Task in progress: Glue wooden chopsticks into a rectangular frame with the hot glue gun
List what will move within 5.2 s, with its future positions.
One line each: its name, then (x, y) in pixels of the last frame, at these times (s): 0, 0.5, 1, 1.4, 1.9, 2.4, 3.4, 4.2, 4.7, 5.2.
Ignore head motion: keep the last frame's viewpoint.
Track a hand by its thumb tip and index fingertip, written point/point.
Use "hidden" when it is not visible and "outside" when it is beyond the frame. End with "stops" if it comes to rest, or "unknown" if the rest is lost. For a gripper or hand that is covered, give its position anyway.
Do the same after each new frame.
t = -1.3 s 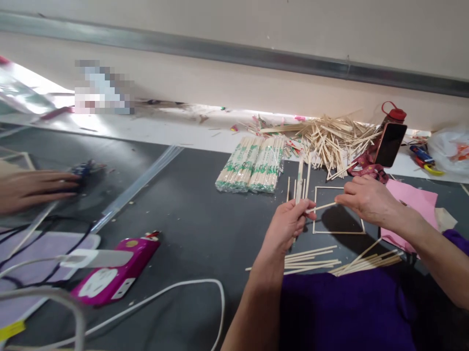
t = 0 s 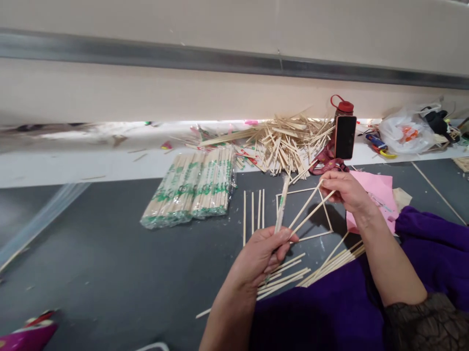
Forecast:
pair of bare wooden chopsticks: (308, 209) (301, 214) (308, 215) (313, 217) (329, 228) (314, 211) (293, 202) (301, 197) (298, 197) (277, 220)
pair of disposable wooden chopsticks: (281, 214) (273, 215) (289, 214) (297, 216) (304, 225) (290, 215) (278, 210) (280, 209) (270, 206) (255, 210)
clear chopstick wrapper with green print: (282, 204) (276, 203) (292, 204) (300, 206) (311, 210) (292, 206) (277, 198) (279, 195) (269, 195) (251, 198)
left hand: (293, 229)/(296, 241) (289, 228)/(289, 240) (301, 230)/(299, 243) (307, 232)/(305, 245) (312, 244)/(308, 259) (302, 231)/(301, 244) (292, 218)/(296, 225) (297, 220)/(293, 224) (290, 219)/(287, 228) (279, 215)/(283, 216)
right hand: (320, 183)/(323, 189) (322, 190)/(324, 196) (323, 187)/(325, 187) (327, 189)/(328, 189) (354, 205)/(356, 212) (381, 161)/(382, 171) (281, 198)/(280, 202) (296, 191)/(294, 197) (290, 193)/(289, 199) (281, 237)/(291, 246)

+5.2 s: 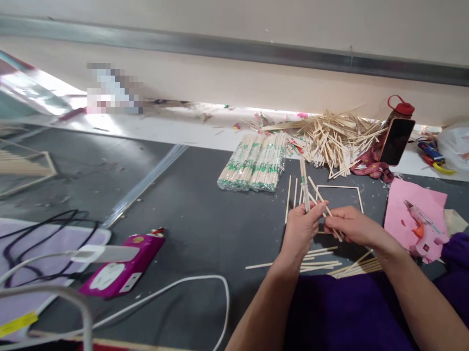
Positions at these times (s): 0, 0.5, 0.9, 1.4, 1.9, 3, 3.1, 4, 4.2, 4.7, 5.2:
pair of bare wooden chopsticks: (322, 206) (310, 202) (305, 204) (305, 201) (307, 201) (321, 207) (321, 207) (324, 208) stops
pair of disposable wooden chopsticks: (306, 192) (292, 197) (289, 196) (278, 188) (283, 192) (308, 191) (308, 193) (310, 202) stops
clear chopstick wrapper with green print: (304, 181) (288, 187) (284, 186) (272, 178) (275, 183) (306, 182) (307, 182) (310, 202) stops
left hand: (328, 202)/(326, 205) (308, 195)/(311, 195) (308, 194)/(309, 197) (305, 192)/(307, 195) (304, 192)/(305, 196) (329, 200)/(329, 205) (328, 201)/(329, 206) (318, 198)/(329, 198) (321, 199)/(332, 199) stops
right hand: (324, 222)/(331, 233) (326, 220)/(330, 232) (323, 224)/(331, 237) (325, 214)/(335, 227) (328, 213)/(337, 226) (337, 220)/(331, 228) (332, 222)/(328, 232) (323, 226)/(326, 233) stops

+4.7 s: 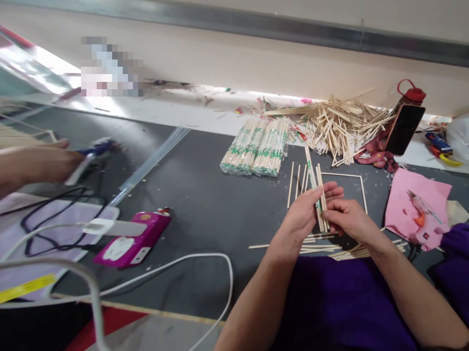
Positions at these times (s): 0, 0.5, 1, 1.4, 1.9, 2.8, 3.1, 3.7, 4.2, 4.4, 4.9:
pair of bare wooden chopsticks: (322, 197) (323, 196) (323, 181) (309, 182) (307, 193) (315, 182) stops
pair of disposable wooden chopsticks: (314, 187) (313, 187) (276, 189) (276, 192) (277, 194) (290, 193) (303, 183) (304, 188) (313, 194) (313, 197) (287, 210)
clear chopstick wrapper with green print: (314, 187) (313, 187) (276, 189) (276, 192) (276, 192) (296, 198) (311, 194) (321, 202) (335, 219) (333, 223) (369, 238)
left hand: (325, 187)/(335, 187) (323, 185)/(332, 185) (270, 169)/(282, 168) (270, 171)/(281, 169) (271, 168)/(282, 170) (270, 166)/(279, 168) (304, 175)/(314, 183) (292, 171)/(298, 168) (306, 178)/(310, 180) (309, 179)/(312, 184) (267, 169)/(275, 176)
right hand: (323, 216)/(327, 223) (323, 213)/(327, 222) (326, 198)/(333, 205) (313, 192)/(312, 193) (310, 194)/(307, 188) (321, 221)/(332, 234) (320, 211)/(325, 228) (325, 208)/(332, 223) (329, 225)/(333, 233) (329, 228)/(340, 244) (378, 251)/(363, 262)

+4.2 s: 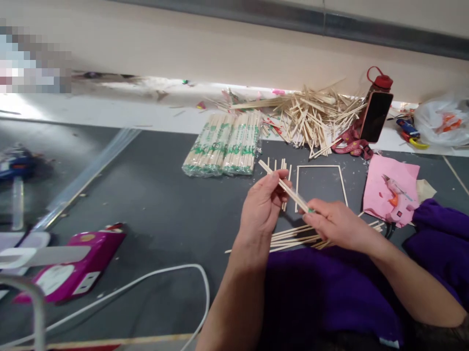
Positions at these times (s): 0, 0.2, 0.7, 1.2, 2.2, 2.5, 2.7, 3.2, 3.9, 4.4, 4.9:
pair of disposable wooden chopsticks: (286, 188) (286, 191) (261, 209) (293, 213) (303, 215) (292, 213) (294, 214) (290, 214) (297, 211) (292, 209) (291, 208)
clear chopstick wrapper with green print: (311, 211) (309, 215) (344, 225) (367, 242) (393, 207) (426, 175) (356, 228) (332, 238) (320, 219) (321, 219) (400, 150)
left hand: (277, 173)/(283, 175) (281, 173)/(285, 178) (232, 167)/(240, 174) (319, 196)/(323, 196) (331, 203)/(323, 218) (317, 198)/(310, 215) (320, 200)/(313, 216) (316, 193)/(311, 207) (327, 203)/(317, 196) (320, 196)/(308, 201) (317, 192)/(308, 200)
right hand: (304, 217)/(310, 225) (305, 221)/(317, 235) (351, 236)/(339, 248) (353, 214)/(336, 211) (371, 191)/(362, 194) (408, 165)/(401, 162) (351, 209)/(335, 195) (335, 227)/(329, 227) (328, 201)/(328, 200) (318, 195)/(318, 194) (398, 142)/(399, 144)

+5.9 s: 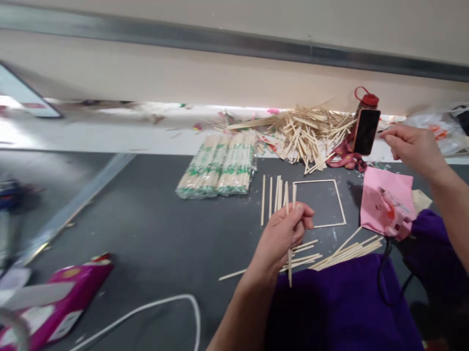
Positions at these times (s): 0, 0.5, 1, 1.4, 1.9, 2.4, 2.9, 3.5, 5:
pair of disposable wooden chopsticks: (290, 231) (253, 218) (272, 193) (247, 186) (275, 160) (291, 187) (292, 188) (297, 189) (298, 205)
purple velvet cloth: (339, 307) (339, 307) (339, 307) (327, 322) (338, 328) (339, 320) (342, 324) stops
bunch of loose wooden chopsticks: (348, 253) (348, 253) (348, 253) (348, 253) (348, 253) (342, 256) (333, 249) (339, 249) (337, 263)
left hand: (306, 203)/(310, 215) (275, 194)/(277, 203) (276, 199)/(287, 200) (255, 184)/(271, 186) (283, 161)/(298, 167) (299, 181)/(308, 184) (300, 181)/(308, 185) (303, 185)/(311, 188) (326, 210)/(324, 213)
right hand: (384, 139)/(377, 139) (271, 192)/(270, 192) (286, 187)/(283, 187) (307, 299)/(298, 296) (320, 322)/(305, 308) (338, 281)/(339, 281) (352, 246)/(352, 249) (376, 238)/(371, 239) (336, 170)/(327, 169)

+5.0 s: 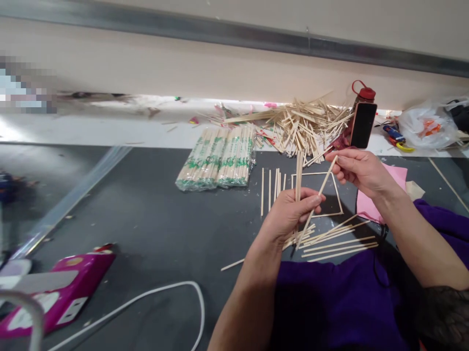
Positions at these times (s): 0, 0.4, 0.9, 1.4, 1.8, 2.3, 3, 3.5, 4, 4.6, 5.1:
pair of disposable wooden chopsticks: (298, 193) (300, 194) (262, 183) (283, 188) (291, 181) (309, 177) (306, 176) (311, 176) (308, 177) (315, 176) (311, 173)
single wooden chopstick: (318, 198) (319, 198) (289, 189) (309, 183) (316, 182) (318, 180) (309, 176) (314, 176) (312, 177) (317, 176) (314, 173)
left hand: (325, 197)/(323, 201) (326, 196)/(322, 200) (297, 184)/(293, 186) (307, 186)/(309, 190) (309, 180)/(319, 181) (322, 180)/(325, 187) (319, 193)/(319, 195) (311, 198)/(313, 199) (310, 199)/(312, 202) (314, 196)/(315, 201) (314, 193)/(315, 195)
right hand: (335, 159)/(326, 159) (335, 162)/(327, 162) (326, 183)/(319, 185) (305, 179)/(302, 186) (311, 177)/(310, 187) (316, 171)/(311, 179) (302, 181)/(300, 188) (307, 173)/(315, 185) (305, 178)/(311, 190) (311, 174)/(316, 186) (313, 171)/(310, 172)

